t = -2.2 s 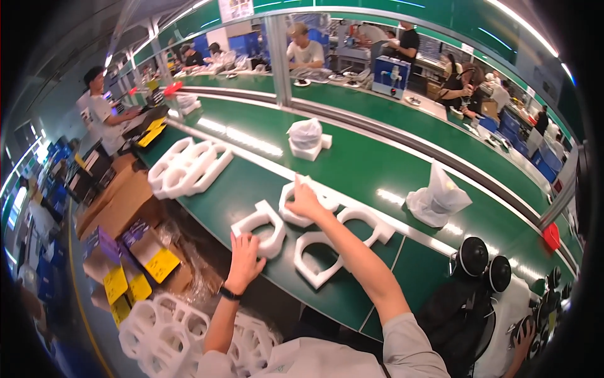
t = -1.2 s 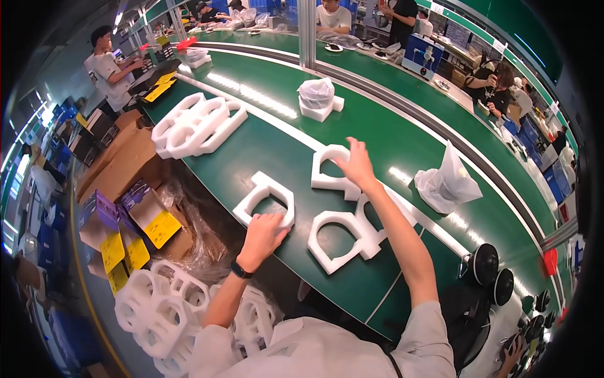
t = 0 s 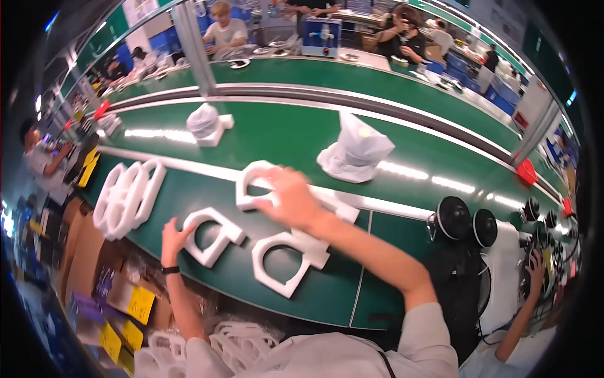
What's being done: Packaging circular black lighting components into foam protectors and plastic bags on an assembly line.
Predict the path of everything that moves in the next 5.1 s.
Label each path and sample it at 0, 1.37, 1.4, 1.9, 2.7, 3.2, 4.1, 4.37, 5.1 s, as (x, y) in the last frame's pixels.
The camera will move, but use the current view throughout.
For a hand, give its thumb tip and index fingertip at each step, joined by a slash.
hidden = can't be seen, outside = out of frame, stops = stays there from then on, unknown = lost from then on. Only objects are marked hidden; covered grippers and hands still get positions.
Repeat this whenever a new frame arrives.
light in white plastic bag: (355, 151) (403, 164) (408, 167) (414, 195) (398, 231) (391, 223) (420, 227) (420, 229) (400, 240)
left hand: (192, 218)/(181, 212) (374, 138)/(370, 146) (374, 145)/(372, 154) (321, 156)/(339, 149) (375, 207)/(371, 194) (361, 224)/(361, 203) (378, 228)/(387, 217) (377, 239)/(385, 215) (356, 230)/(375, 210)
right hand: (266, 196)/(268, 168) (445, 166)/(425, 147) (449, 172)/(429, 151) (465, 215)/(449, 191) (444, 240)/(423, 219) (450, 240)/(428, 214) (455, 249)/(451, 218) (464, 260)/(457, 224) (426, 256)/(424, 230)

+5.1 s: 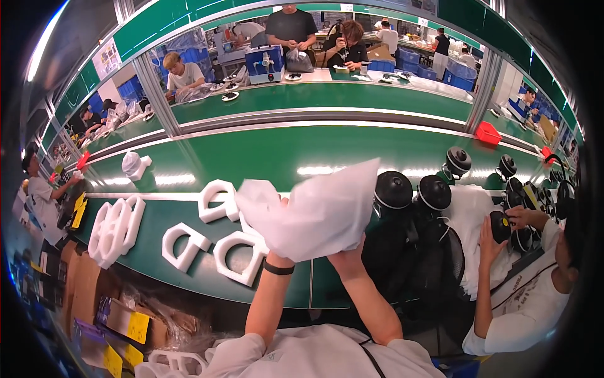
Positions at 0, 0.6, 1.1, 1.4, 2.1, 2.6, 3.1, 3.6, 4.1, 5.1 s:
light in white plastic bag: (316, 214) (313, 229) (320, 210) (296, 231) (354, 227) (329, 233) (319, 218) (279, 208) (263, 200) (260, 204)
left hand: (266, 208)/(279, 190) (267, 165)/(275, 164) (305, 171)/(313, 161) (315, 256)/(314, 215) (330, 182)/(336, 176) (331, 229)/(345, 192) (285, 180)/(296, 176) (249, 184)/(256, 185) (251, 198)/(250, 204) (248, 189)/(255, 192)
right hand: (345, 222)/(339, 201) (349, 232)/(321, 224) (292, 233)/(306, 189) (290, 238)/(283, 212) (343, 282)/(386, 232) (358, 241)/(329, 234) (317, 269)/(357, 202) (271, 212)/(291, 174) (255, 215)/(267, 178) (246, 209)/(268, 180)

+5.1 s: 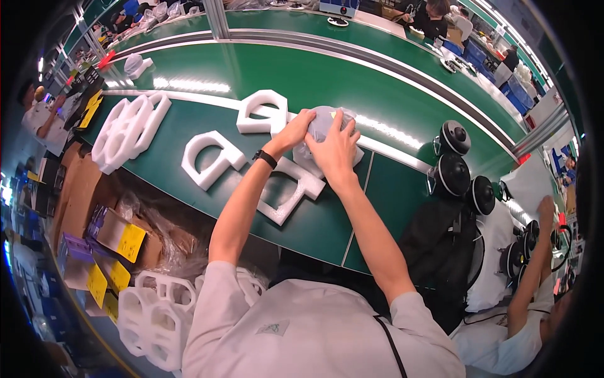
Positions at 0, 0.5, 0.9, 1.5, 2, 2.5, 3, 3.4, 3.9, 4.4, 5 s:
white foam protector: (326, 157) (326, 157) (331, 148) (353, 106) (281, 79) stops
light in white plastic bag: (326, 133) (319, 131) (325, 135) (347, 94) (273, 68) stops
light in white plastic bag: hidden hidden hidden hidden hidden hidden (358, 369) (358, 369) (350, 359) (369, 356) (374, 371)
round black light: (454, 138) (454, 138) (454, 138) (454, 138) (426, 122) (425, 175) (435, 187) stops
left hand: (311, 111)/(315, 117) (303, 112)/(311, 121) (306, 111)/(300, 123) (338, 86)/(326, 85) (319, 87)/(307, 81) (302, 133)/(311, 122) (403, 318)/(404, 299) (369, 260)/(390, 249) (351, 242)/(376, 224) (359, 254)/(383, 236) (360, 258)/(385, 241)
right hand: (307, 134)/(342, 110) (305, 145)/(335, 118) (328, 145)/(336, 146) (369, 112)/(395, 105) (409, 128)/(435, 106) (401, 188)/(434, 152) (411, 355)/(414, 351) (343, 377)/(339, 377) (354, 367)/(352, 362) (385, 354)/(385, 346) (405, 356)/(403, 345)

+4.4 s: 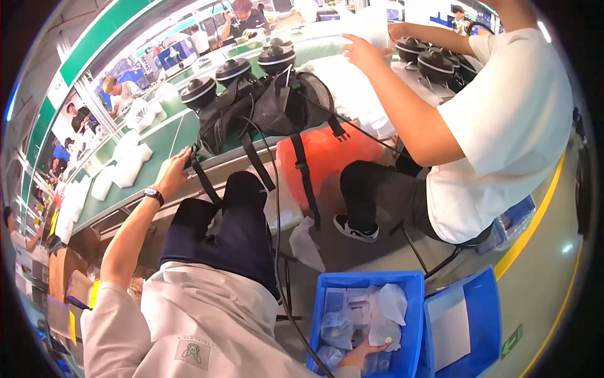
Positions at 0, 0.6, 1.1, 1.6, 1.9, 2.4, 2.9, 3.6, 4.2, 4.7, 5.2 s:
light in white plastic bag: (385, 321) (380, 330) (357, 252) (183, 110) (171, 124) (171, 124) (150, 110) (160, 111) (156, 105) (156, 105) (121, 101)
left hand: (183, 173)/(190, 147) (184, 175)/(193, 148) (191, 183)/(189, 149) (155, 121)/(170, 115) (161, 125)/(171, 130) (154, 140)/(164, 141) (134, 171)/(123, 163) (164, 120)/(165, 122) (148, 121)/(154, 123) (149, 126)/(154, 127) (101, 98)/(113, 91)
right hand: (403, 307)/(396, 298) (409, 283)/(394, 273) (388, 199)/(366, 175) (207, 111)/(205, 123) (179, 116)/(179, 124) (180, 117)/(189, 125) (123, 162)/(120, 145) (176, 113)/(188, 117) (189, 100)/(180, 102) (178, 109)/(179, 110) (160, 111)/(155, 120)

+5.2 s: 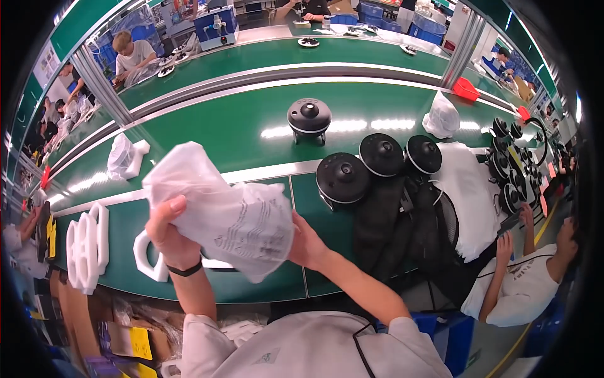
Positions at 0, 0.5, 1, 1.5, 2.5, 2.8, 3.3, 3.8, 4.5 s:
light in white plastic bag: (236, 222) (178, 259) (180, 286) (199, 281) (251, 323) (247, 288) (277, 262) (287, 257) (246, 262)
round black light: (309, 117) (301, 119) (273, 153) (287, 186) stops
left hand: (169, 204)/(178, 162) (121, 286)/(108, 269) (125, 268)/(116, 241) (195, 252)/(187, 254) (256, 301)/(271, 281) (210, 233)/(234, 217) (238, 205)/(266, 164) (204, 175)/(253, 175) (179, 172)/(201, 212)
right hand: (292, 218)/(267, 212) (284, 134)/(297, 95) (280, 179)/(262, 136) (271, 223)/(256, 165) (236, 289)/(217, 284) (289, 297)/(256, 260) (335, 222)/(294, 212) (356, 256)/(305, 228) (295, 286)/(290, 204)

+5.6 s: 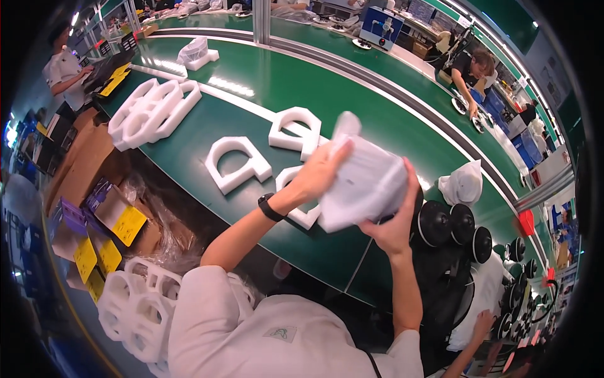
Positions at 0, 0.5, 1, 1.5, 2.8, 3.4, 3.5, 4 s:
white foam protector: (294, 131) (294, 131) (294, 131) (294, 131) (294, 131) (306, 144) (305, 148) (301, 155)
white foam protector: (299, 196) (298, 204) (304, 197) (317, 190) (400, 119) (417, 98) stops
light in white plastic bag: (363, 182) (311, 192) (329, 183) (332, 167) (411, 96) (417, 86) stops
light in white plastic bag: (462, 183) (462, 183) (462, 183) (462, 183) (462, 183) (440, 141) (434, 138) (438, 125)
left hand: (347, 142)/(355, 151) (289, 181)/(290, 182) (302, 209)/(301, 186) (307, 193)/(300, 174) (379, 146)/(383, 112) (320, 157)/(313, 148) (328, 155)/(316, 149) (406, 136)/(398, 141)
right hand: (356, 215)/(405, 160) (308, 204)/(313, 153) (309, 192)/(302, 144) (310, 183)/(299, 141) (374, 127)/(387, 95) (438, 129)/(450, 135) (429, 135)/(431, 149) (428, 137)/(418, 138)

